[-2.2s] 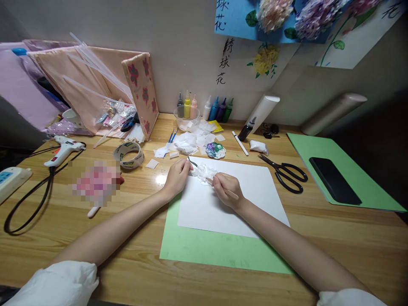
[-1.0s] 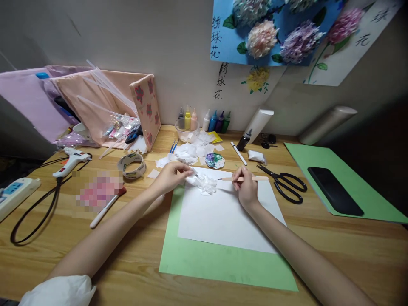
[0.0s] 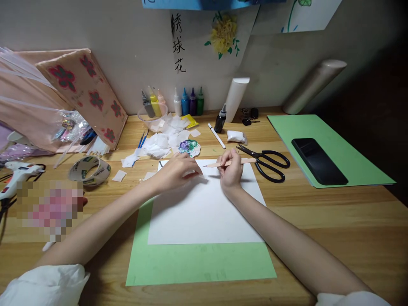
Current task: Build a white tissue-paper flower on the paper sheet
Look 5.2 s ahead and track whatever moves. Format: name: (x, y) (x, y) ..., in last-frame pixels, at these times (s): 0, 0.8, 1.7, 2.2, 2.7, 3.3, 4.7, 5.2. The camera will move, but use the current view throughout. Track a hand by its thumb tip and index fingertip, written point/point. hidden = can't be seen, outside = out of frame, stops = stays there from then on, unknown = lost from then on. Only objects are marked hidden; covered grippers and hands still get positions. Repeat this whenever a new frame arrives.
wooden craft stick tool: (228, 163) (211, 172) (209, 171) (205, 175) (218, 166) (216, 167) (198, 193) (206, 199)
white tissue square: hidden hidden hidden hidden hidden (147, 157) (185, 210) (184, 186)
left hand: (199, 174)/(202, 176) (167, 168)/(173, 169) (162, 172)/(166, 172) (162, 171)/(166, 173) (154, 167)/(159, 166) (148, 157)/(151, 156) (182, 208)/(186, 208) (181, 187)/(182, 187)
right hand: (236, 146)/(224, 164) (204, 158)/(202, 177) (201, 160)/(201, 177) (193, 166)/(196, 181) (218, 151)/(212, 168) (216, 153)/(210, 169) (188, 187)/(191, 197) (197, 188)/(198, 200)

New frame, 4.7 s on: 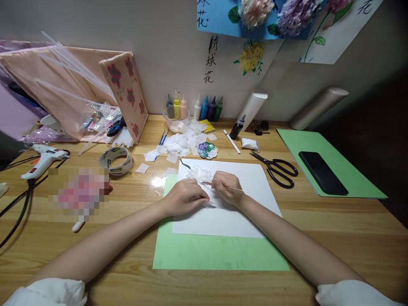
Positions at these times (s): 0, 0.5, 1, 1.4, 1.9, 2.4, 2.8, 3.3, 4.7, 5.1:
wooden craft stick tool: (223, 187) (233, 192) (224, 190) (225, 191) (224, 190) (224, 188) (231, 190) (239, 179) (232, 181) (229, 180)
white tissue square: (210, 202) (207, 181) (205, 181) hidden hidden hidden hidden hidden hidden hidden
white tissue square: hidden hidden hidden hidden hidden hidden (173, 172) (208, 193) hidden hidden
left hand: (208, 200)/(209, 201) (204, 182)/(204, 182) (202, 176)/(200, 178) (195, 170)/(196, 175) (193, 169)/(195, 175) (179, 157)/(178, 163) (170, 174)/(168, 173) (205, 192)/(204, 192) (186, 169)/(182, 177) (186, 170)/(182, 178)
right hand: (216, 180)/(215, 191) (226, 182)/(223, 194) (213, 182)/(215, 192) (213, 181)/(217, 193) (213, 181)/(215, 192) (216, 179)/(216, 191) (224, 181)/(220, 194) (238, 165)/(230, 182) (226, 169)/(223, 184) (221, 171)/(220, 183)

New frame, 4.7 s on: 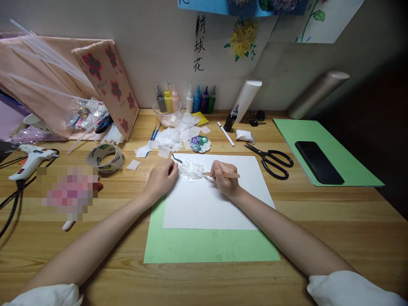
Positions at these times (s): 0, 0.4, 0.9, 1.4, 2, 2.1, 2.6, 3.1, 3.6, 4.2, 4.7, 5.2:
wooden craft stick tool: (222, 175) (219, 174) (224, 174) (225, 174) (230, 168) (231, 169) (225, 188) (222, 184) (220, 185) (216, 177) (215, 178) (224, 181)
white tissue square: hidden hidden hidden (158, 151) (207, 186) (206, 186) (199, 178) (199, 175) (199, 174) hidden hidden hidden
left hand: (177, 165)/(173, 173) (177, 166)/(173, 174) (167, 155)/(165, 158) (161, 152)/(159, 154) (200, 187)/(200, 179) (201, 188)/(202, 180) (201, 182)/(199, 171) (200, 181)/(199, 171) (203, 181)/(199, 170) (175, 159)/(178, 164) (175, 159)/(179, 165) (167, 155)/(171, 163)
right hand: (215, 163)/(213, 178) (210, 165)/(210, 177) (219, 163)/(215, 178) (221, 161)/(216, 178) (226, 154)/(221, 173) (229, 155)/(222, 173) (218, 179)/(217, 192) (214, 174)/(213, 187) (213, 175)/(211, 187) (207, 168)/(207, 180) (210, 168)/(208, 181) (220, 169)/(216, 184)

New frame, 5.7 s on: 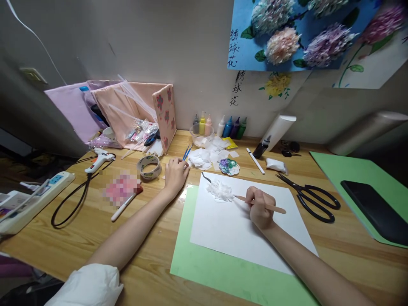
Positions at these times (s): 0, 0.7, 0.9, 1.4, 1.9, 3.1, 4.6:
wooden craft stick tool: (259, 203) (274, 194) (272, 204) (256, 209) (253, 209) (262, 212) (261, 206)
white tissue square: (188, 164) (243, 214) (236, 204) hidden hidden hidden hidden
left hand: (188, 168)/(187, 168) (241, 208)/(240, 210) (234, 203)/(234, 204) (226, 193)/(227, 191) (210, 187)/(213, 184) (184, 167)/(182, 166) (228, 199)/(231, 199)
right hand: (256, 189)/(248, 205) (278, 178)/(264, 195) (268, 189)/(260, 208) (245, 199)/(245, 211) (241, 200)/(242, 210) (254, 200)/(251, 214) (249, 201)/(245, 200)

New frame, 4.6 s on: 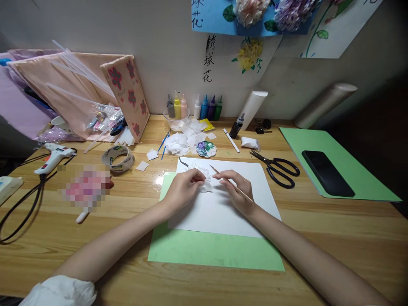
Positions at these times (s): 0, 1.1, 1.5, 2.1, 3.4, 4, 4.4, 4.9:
wooden craft stick tool: (232, 184) (235, 190) (225, 191) (227, 188) (232, 190) (232, 191) (230, 184) (229, 190)
white tissue square: (142, 166) (142, 166) (142, 166) (142, 166) (142, 166) (167, 172) (188, 177) (201, 184)
left hand: (203, 182)/(206, 182) (199, 183)/(204, 182) (201, 182)/(204, 181) (183, 164)/(187, 165) (168, 155)/(165, 152) (150, 166)/(147, 167) (197, 170)/(193, 173) (200, 184)/(200, 183)
right hand: (222, 182)/(218, 181) (232, 183)/(223, 193) (217, 190)/(214, 193) (219, 183)/(216, 191) (229, 181)/(221, 192) (227, 182)/(219, 194) (223, 179)/(219, 180) (221, 184)/(217, 190)

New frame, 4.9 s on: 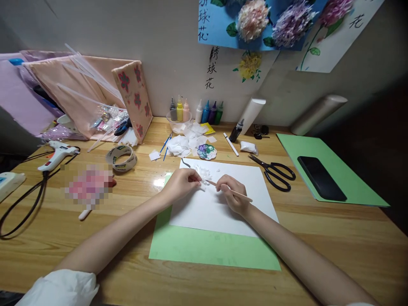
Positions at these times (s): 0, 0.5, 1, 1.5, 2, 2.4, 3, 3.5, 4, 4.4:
wooden craft stick tool: (229, 190) (222, 194) (219, 192) (219, 192) (220, 186) (228, 192) (229, 193) (228, 192) stops
white tissue square: (154, 156) (154, 156) (154, 156) (154, 156) (154, 156) (154, 155) (154, 154) (160, 158) (168, 165) (200, 191)
left hand: (201, 184)/(202, 183) (202, 179)/(202, 178) (187, 162)/(190, 168) (181, 162)/(186, 166) (178, 160)/(184, 164) (164, 153)/(158, 148) (157, 154)/(154, 159) (160, 153)/(158, 158) (165, 163)/(168, 162) (201, 184)/(201, 188)
right hand: (222, 185)/(218, 191) (213, 189)/(211, 194) (210, 186)/(213, 193) (211, 186)/(212, 193) (213, 182)/(213, 190) (220, 184)/(217, 193) (222, 185)/(218, 195) (221, 184)/(217, 194) (222, 184)/(218, 194) (218, 185)/(215, 194)

